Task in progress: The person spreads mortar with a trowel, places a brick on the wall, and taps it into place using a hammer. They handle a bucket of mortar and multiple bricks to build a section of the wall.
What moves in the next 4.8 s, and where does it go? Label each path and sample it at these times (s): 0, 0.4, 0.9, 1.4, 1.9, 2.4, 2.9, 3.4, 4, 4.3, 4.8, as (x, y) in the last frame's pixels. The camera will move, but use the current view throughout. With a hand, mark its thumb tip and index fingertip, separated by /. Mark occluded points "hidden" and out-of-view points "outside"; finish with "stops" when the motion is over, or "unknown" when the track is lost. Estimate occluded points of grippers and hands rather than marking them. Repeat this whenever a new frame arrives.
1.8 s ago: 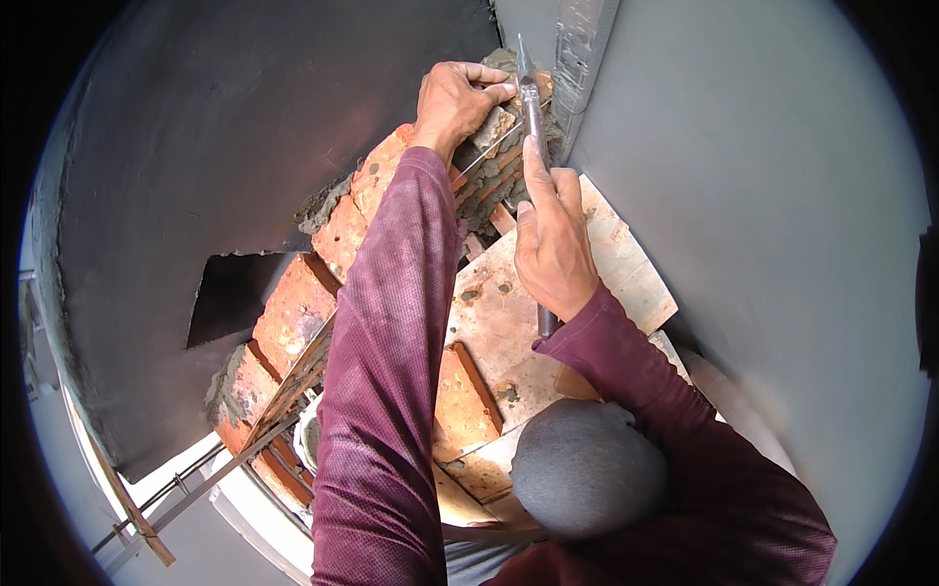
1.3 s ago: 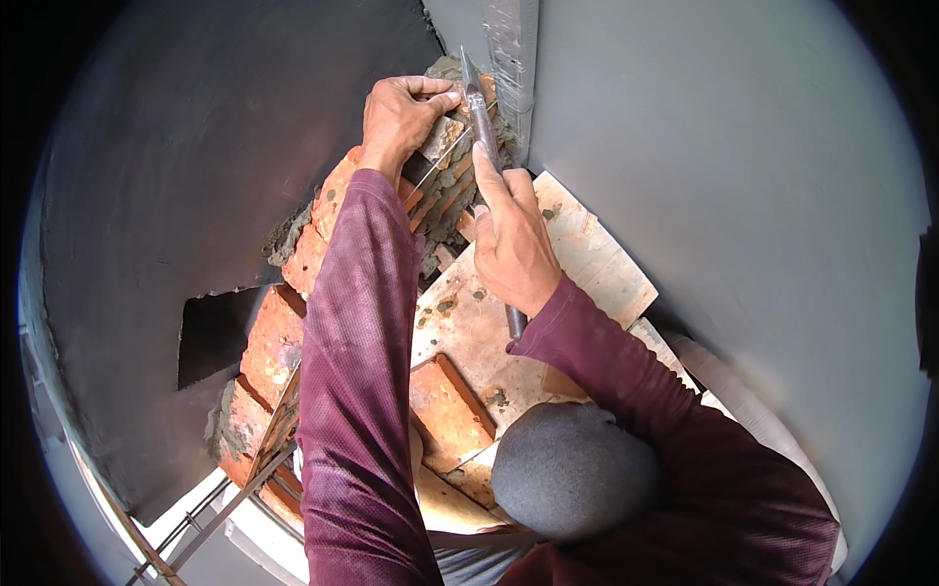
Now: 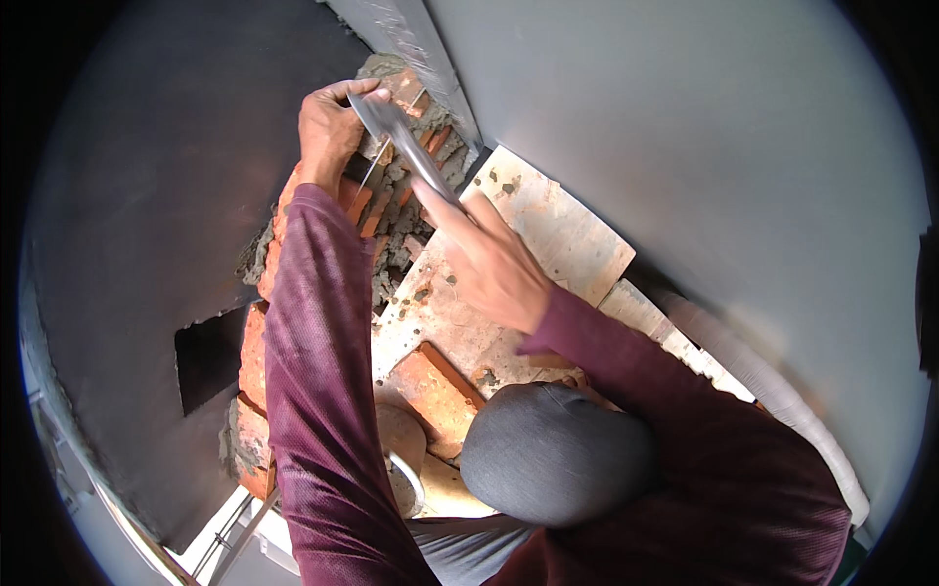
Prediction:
hatchet-style steel hammer: (412, 151) (566, 298) (565, 314) (564, 333) stops
trowel with pale wooden handle: hidden hidden (384, 453) (384, 453) (384, 466) (488, 264) (452, 185) (437, 190) (431, 169) (428, 184) (440, 230)
left hand: (384, 90)/(378, 84) (291, 270)/(288, 242) (335, 546)/(319, 523) (341, 539)/(319, 519) (321, 473)/(331, 458) (317, 482)/(337, 468) (317, 487)/(339, 471) (321, 491)/(340, 473) stops
right hand: (469, 248)/(442, 178) (596, 331)/(586, 297) (493, 324)/(494, 312) (530, 285)/(534, 273) (392, 458)/(387, 445) (477, 298)/(479, 290) (414, 202)/(415, 205) (402, 225)/(420, 213) (376, 218)/(396, 205) (389, 236)/(401, 224) (435, 305)/(436, 269)

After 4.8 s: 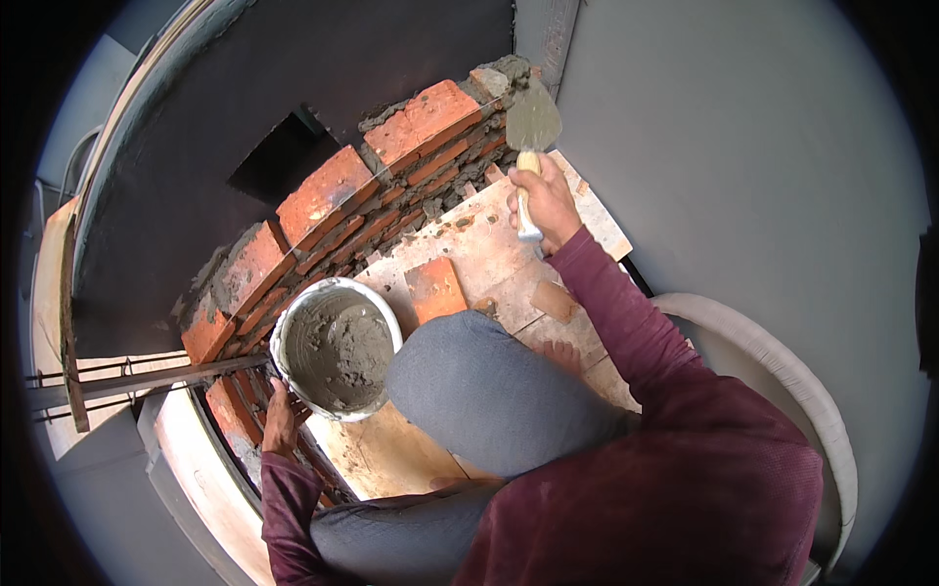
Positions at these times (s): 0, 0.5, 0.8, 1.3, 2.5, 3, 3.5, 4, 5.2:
trowel with pale wooden handle: (531, 133) (524, 185) (503, 174) (489, 182) (477, 170) (507, 172) (516, 121) (467, 165) (461, 170)
left hand: (273, 378)/(294, 377) (271, 384)/(290, 382) (271, 392)/(291, 389) (264, 411)/(286, 404) (255, 393)/(279, 387) (252, 388)/(275, 382) (247, 381)/(268, 375) (246, 409)/(264, 404) (257, 396)/(272, 395)
right hand: (510, 172)/(515, 160) (506, 211)/(513, 206) (472, 181)/(471, 188) (444, 189)/(449, 191) (428, 189)/(443, 189) (485, 194)/(491, 197) (550, 158)/(560, 143) (500, 164)/(501, 150) (498, 168)/(496, 160)

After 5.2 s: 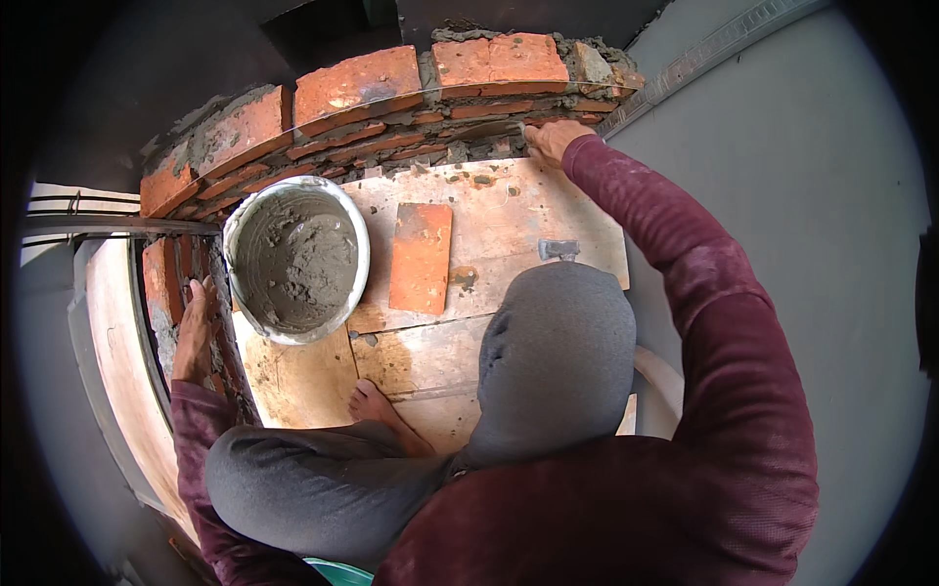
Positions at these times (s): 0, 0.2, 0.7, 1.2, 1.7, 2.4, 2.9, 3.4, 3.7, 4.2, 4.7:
trowel with pale wooden handle: (502, 130) (541, 130) (445, 181) (381, 252) (383, 277) (400, 230) (589, 60) (630, 65) (604, 60) (609, 66) (520, 88)
white mortar bucket: (296, 261) (290, 267) (320, 252) (337, 246) (341, 258) (310, 251) (301, 261) (305, 261) (307, 260) stops
left hand: (187, 285)/(205, 285) (211, 283)/(233, 282) (245, 238)/(253, 230) (269, 214)/(271, 205) (283, 219)/(291, 207) (231, 249)/(244, 239) (230, 258)/(242, 252) (235, 262)/(246, 253) (236, 258)/(248, 248) (237, 258)/(248, 248) (241, 249)/(253, 239)
right hand: (541, 147)/(542, 138) (550, 158)/(554, 147) (519, 218)/(524, 196) (428, 277)/(421, 259) (432, 300)/(425, 287) (466, 294)/(447, 273) (620, 86)/(600, 90) (653, 73)/(630, 79) (602, 66)/(585, 77) (609, 75)/(594, 88) (560, 117)/(553, 135)

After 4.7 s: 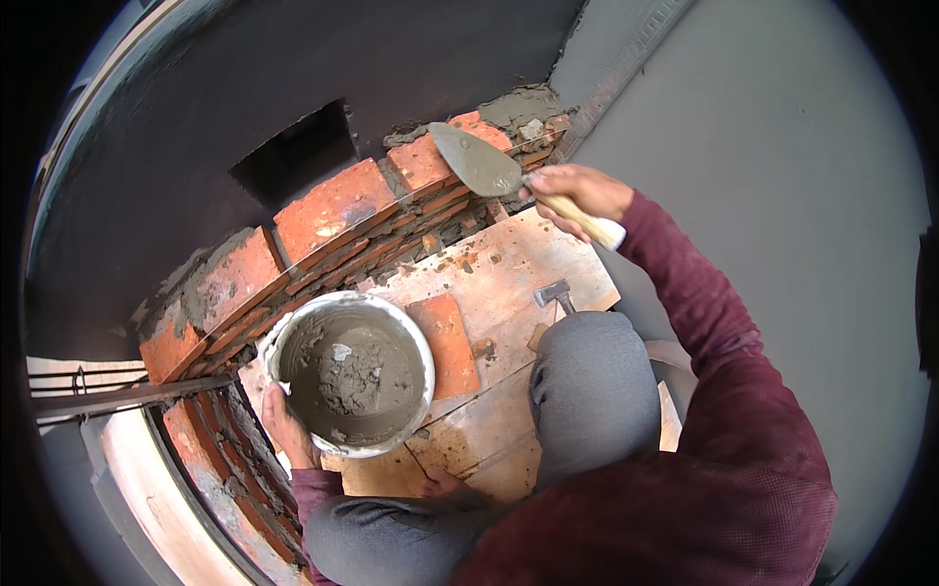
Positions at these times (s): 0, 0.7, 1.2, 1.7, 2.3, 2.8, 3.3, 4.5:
trowel with pale wooden handle: (491, 170) (408, 351) (401, 328) (416, 341) (416, 350) (432, 161) (433, 168) (443, 102)
white mortar bucket: (351, 374) (378, 345) (390, 341) (394, 354) (371, 355) (360, 366) (358, 369) (363, 361)
left hand: (274, 385)/(281, 373) (308, 322)/(308, 307) (325, 310)/(325, 301) (326, 330)/(329, 320) (288, 356)/(300, 349) (280, 378)/(293, 377) (284, 385)/(297, 389) (288, 358)/(299, 352)
right hand: (533, 185)/(531, 201) (459, 325)/(443, 315) (450, 325)/(426, 310) (466, 344)/(452, 338) (492, 352)/(465, 354) (458, 198)/(466, 193) (481, 163)/(481, 178) (512, 115)/(515, 103)

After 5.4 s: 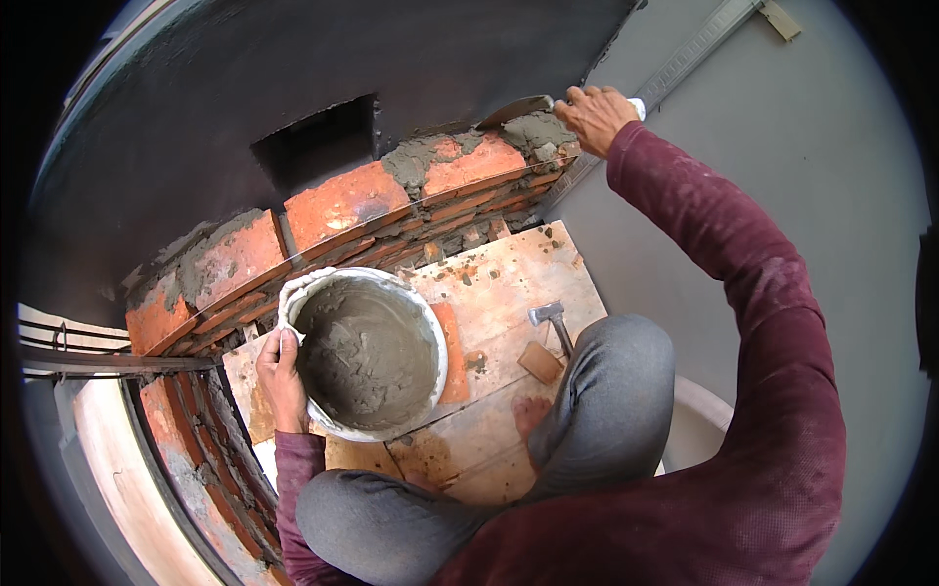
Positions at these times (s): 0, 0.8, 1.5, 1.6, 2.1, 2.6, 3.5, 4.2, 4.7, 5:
trowel with pale wooden handle: (528, 107) (446, 264) (410, 339) (417, 351) (426, 371) (508, 111) (538, 125) (555, 159) (463, 178) (464, 144)
white mortar bucket: (365, 353) (380, 339) (383, 346) (382, 347) (386, 346) (379, 345) (382, 348) (382, 350) (377, 349) (371, 350)
left hand: (287, 333)/(295, 323) (323, 291)/(328, 285) (340, 299)/(335, 287) (337, 305)/(331, 293) (326, 311)/(327, 301) (310, 313)/(316, 305) (313, 312)/(316, 303) (320, 310)/(323, 300) (312, 315)/(313, 303) (306, 316)/(307, 306)
right hand: (574, 120)/(571, 111) (527, 253)/(511, 241) (466, 340)/(460, 327) (466, 355)/(463, 340) (497, 362)/(479, 362) (576, 122)/(561, 112) (577, 145)/(584, 134) (569, 166)/(573, 185) (490, 184)/(501, 197) (525, 162)/(529, 150)

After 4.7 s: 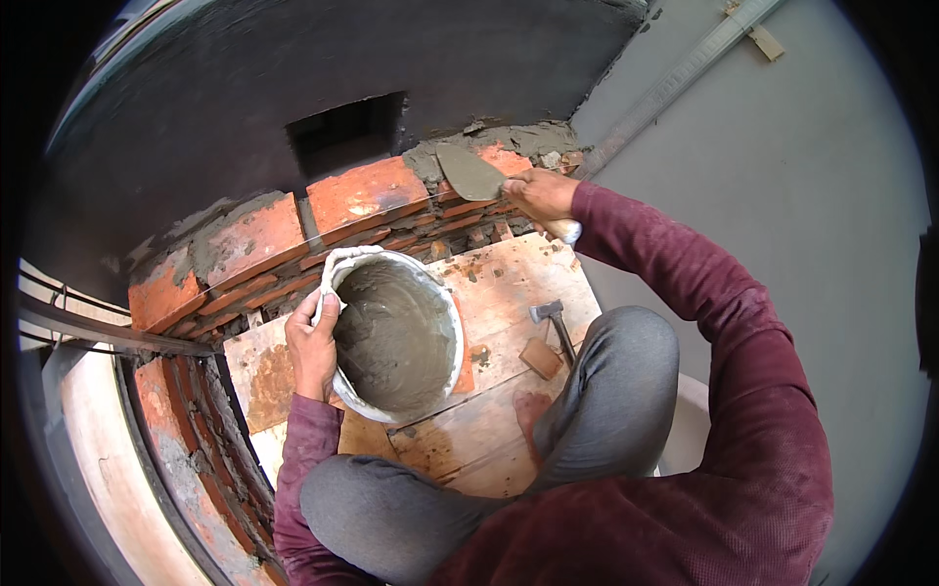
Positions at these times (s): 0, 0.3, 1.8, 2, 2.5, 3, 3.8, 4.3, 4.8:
trowel with pale wooden handle: (481, 177) (484, 147) (560, 149) (522, 161) (579, 166) (518, 163) (342, 383) (354, 356) (351, 393)
white mortar bucket: (392, 334) (386, 336) (379, 340) (387, 337) (383, 341) (363, 349) (314, 360) (326, 368) (322, 359)
left hand: (331, 296)/(330, 287) (325, 297)/(324, 290) (319, 304)/(323, 296) (318, 305)/(319, 296) (313, 312)/(318, 303) (301, 343)/(295, 325) (259, 328)/(258, 313) (279, 340)/(271, 326) (266, 344)/(264, 335)
right hand: (507, 184)/(515, 198) (539, 166)/(543, 155) (594, 162)/(596, 168) (535, 169)/(531, 185) (588, 174)/(596, 181) (540, 172)/(536, 193) (397, 375)/(377, 357) (402, 379)/(400, 366) (406, 409)/(392, 401)

